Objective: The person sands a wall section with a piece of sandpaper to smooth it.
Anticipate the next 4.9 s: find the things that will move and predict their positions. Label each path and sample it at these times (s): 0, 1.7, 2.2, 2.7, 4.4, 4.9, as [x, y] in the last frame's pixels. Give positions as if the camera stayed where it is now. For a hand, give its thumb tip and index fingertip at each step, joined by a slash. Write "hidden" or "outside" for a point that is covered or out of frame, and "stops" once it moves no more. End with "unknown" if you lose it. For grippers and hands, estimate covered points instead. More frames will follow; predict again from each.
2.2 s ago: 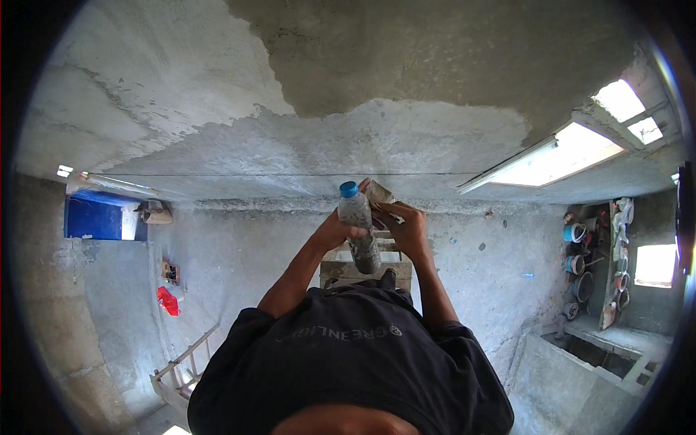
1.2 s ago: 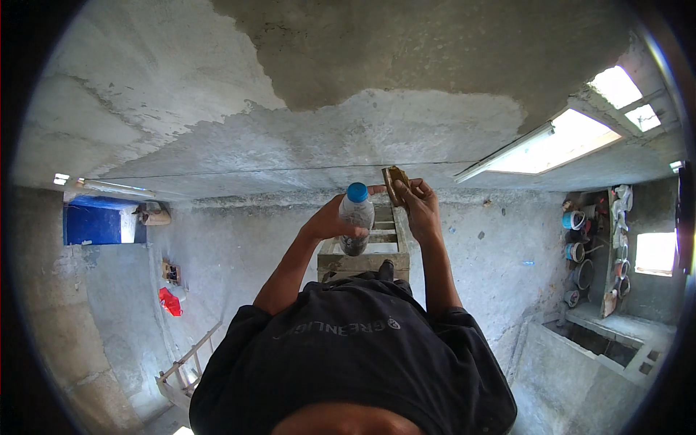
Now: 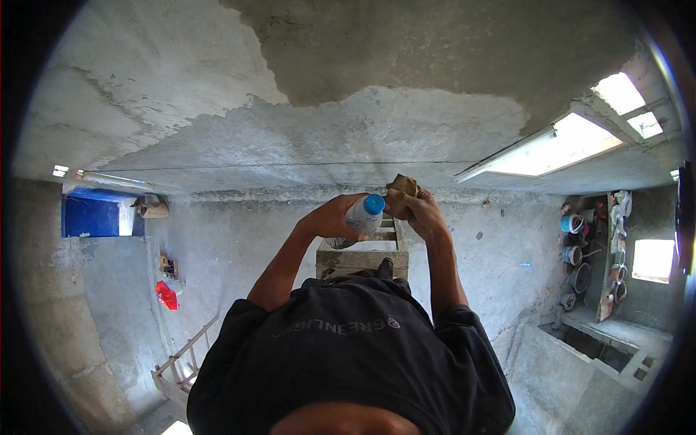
clear plastic bottle with blue cap: [358, 220] [317, 218] [323, 209] [291, 199] [284, 206] [273, 219]
folded brown sandpaper pad: [400, 195] [377, 204] [403, 200] hidden hidden hidden
left hand: [365, 240]/[381, 204] [340, 220]/[341, 204] [343, 214]/[332, 188] [305, 197]/[290, 188] [299, 206]/[282, 195] [290, 216]/[273, 205]
right hand: [397, 188]/[393, 187] [379, 202]/[379, 194] [401, 195]/[400, 194] unknown

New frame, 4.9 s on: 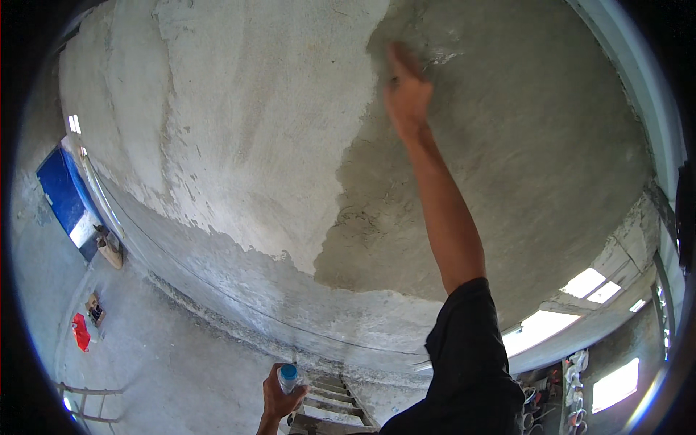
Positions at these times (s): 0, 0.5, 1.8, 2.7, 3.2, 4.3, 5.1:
clear plastic bottle with blue cap: [288, 382] [293, 382] [292, 386] [292, 389] [291, 390] [299, 388] [319, 375]
folded brown sandpaper pad: [411, 65] [457, 56] hidden [451, 58] [434, 107] [463, 34] [450, 74]
left hand: [308, 385]/[290, 370] [311, 387]/[295, 371] [309, 390]/[292, 372] [307, 395]/[290, 376] [306, 396]/[290, 378] [312, 393]/[298, 375] [333, 383]/[319, 362]
right hand: [398, 75]/[399, 44] [427, 66]/[435, 36] [430, 94]/[431, 63] [437, 68]/[441, 39] [420, 112]/[432, 88] [458, 46]/[453, 19] [439, 80]/[437, 61]

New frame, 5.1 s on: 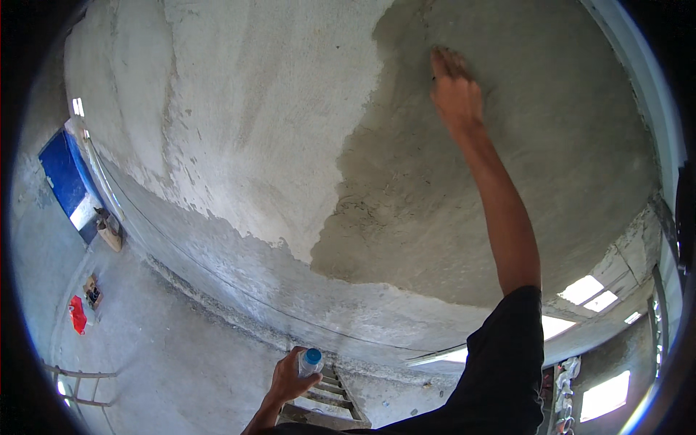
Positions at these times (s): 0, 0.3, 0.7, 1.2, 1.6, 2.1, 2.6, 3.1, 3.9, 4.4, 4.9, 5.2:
clear plastic bottle with blue cap: [308, 366] [302, 371] [293, 371] [292, 370] [296, 371] [293, 372] [291, 375] [272, 374] [276, 371] [275, 372] [275, 378] [293, 381]
folded brown sandpaper pad: [451, 65] [439, 82] [443, 107] [444, 35] [455, 37] [448, 69] hidden hidden [415, 43] [433, 58] [392, 242] [405, 311]
left hand: [321, 375]/[308, 353] [316, 380]/[303, 358] [308, 381]/[292, 359] [304, 379]/[290, 359] [306, 379]/[291, 359] [304, 380]/[290, 360] [304, 383]/[289, 363] [287, 380]/[271, 361] [291, 378]/[273, 357] [290, 379]/[274, 360] [290, 388]/[277, 367] [306, 391]/[295, 369]
right hand: [440, 70]/[439, 51] [432, 96]/[433, 81] [442, 84]/[431, 79] [454, 52]/[427, 29] [467, 62]/[438, 35] [464, 88]/[433, 66] [422, 100]/[411, 64] [397, 65]/[407, 35] [410, 55]/[401, 29] [418, 75]/[414, 48] [407, 235]/[393, 221] [417, 308]/[406, 297]

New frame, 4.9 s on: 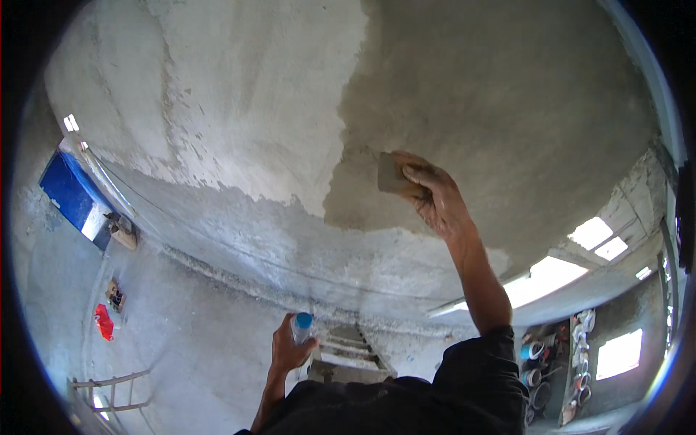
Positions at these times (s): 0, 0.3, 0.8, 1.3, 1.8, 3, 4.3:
clear plastic bottle with blue cap: [301, 331] [318, 330] [324, 339] [315, 348] [338, 330] [317, 321] [317, 329]
folded brown sandpaper pad: [398, 175] [419, 243] [377, 306] [369, 326] [387, 323] [480, 57] [450, 102]
left hand: [317, 338]/[302, 319] [332, 339]/[320, 318] [338, 347]/[327, 326] [341, 352]/[337, 339] [357, 340]/[352, 317] [331, 324]/[318, 310] [328, 332]/[316, 318]
right hand: [411, 166]/[397, 156] [429, 239]/[419, 231] [382, 299]/[376, 297] [367, 326]/[369, 313] [384, 321]/[382, 315] [468, 75]/[466, 51] [444, 113]/[442, 88]

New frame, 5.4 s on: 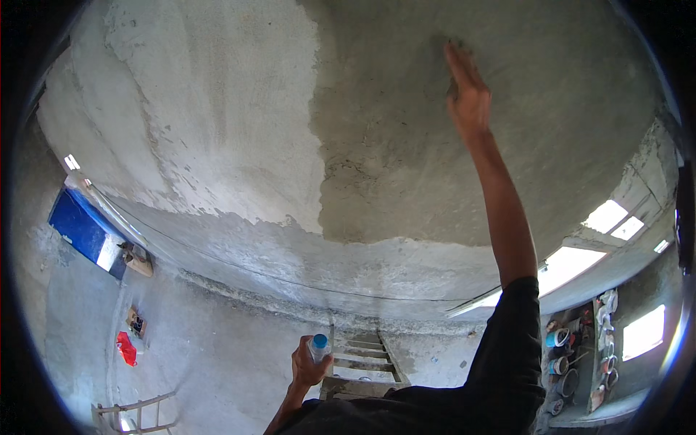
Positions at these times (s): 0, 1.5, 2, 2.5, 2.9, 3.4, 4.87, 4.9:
clear plastic bottle with blue cap: [319, 351] [320, 350] [318, 350] [320, 346] [323, 350] [360, 350] [346, 344] [346, 343]
folded brown sandpaper pad: [459, 57] [467, 47] [476, 57] [476, 34] [398, 227] [409, 326] [413, 306] [416, 292]
left hand: [330, 355]/[316, 341] [331, 354]/[317, 341] [331, 353]/[317, 339] [333, 351]/[319, 336] [336, 358]/[322, 339] [366, 362]/[362, 338] [362, 355]/[353, 331] [362, 352]/[352, 330]
right hand: [446, 83]/[442, 50] [456, 74]/[451, 42] [455, 85]/[464, 52] [458, 60]/[465, 30] [395, 229]/[391, 215] [424, 320]/[414, 317] [411, 302]/[412, 301] [415, 287]/[416, 285]

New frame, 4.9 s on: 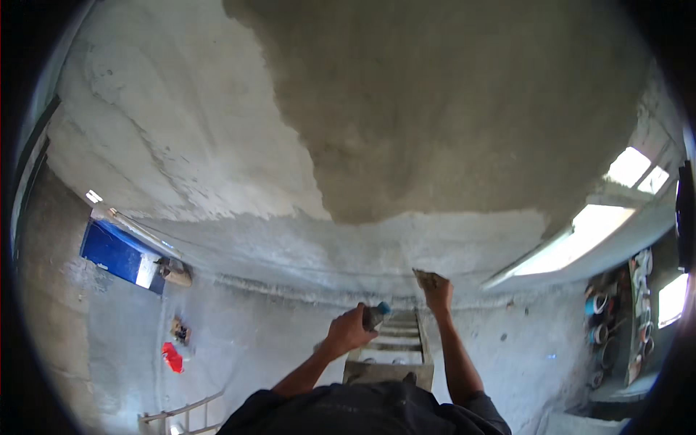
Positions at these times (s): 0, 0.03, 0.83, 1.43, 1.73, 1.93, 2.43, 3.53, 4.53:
clear plastic bottle with blue cap: [357, 325] [356, 324] [321, 329] [324, 331] [322, 334] [325, 332] [330, 330] [339, 333] [309, 276]
folded brown sandpaper pad: [425, 279] [426, 264] [358, 40] outside [366, 74] outside [395, 2] [391, 310] [380, 46]
left hand: [374, 336]/[364, 311] [373, 333]/[363, 310] [336, 324]/[320, 312] [339, 327]/[323, 314] [339, 328]/[322, 315] [342, 329]/[325, 316] [346, 329]/[331, 314] [362, 333]/[355, 319] [313, 260]/[306, 251]
right hand: [422, 276]/[425, 275] [423, 260]/[425, 258] [364, 50]/[345, 30] [393, 26]/outside [384, 74]/[363, 56] [411, 19]/outside [405, 36]/[385, 6] [390, 310]/[390, 304] [398, 72]/[384, 45]

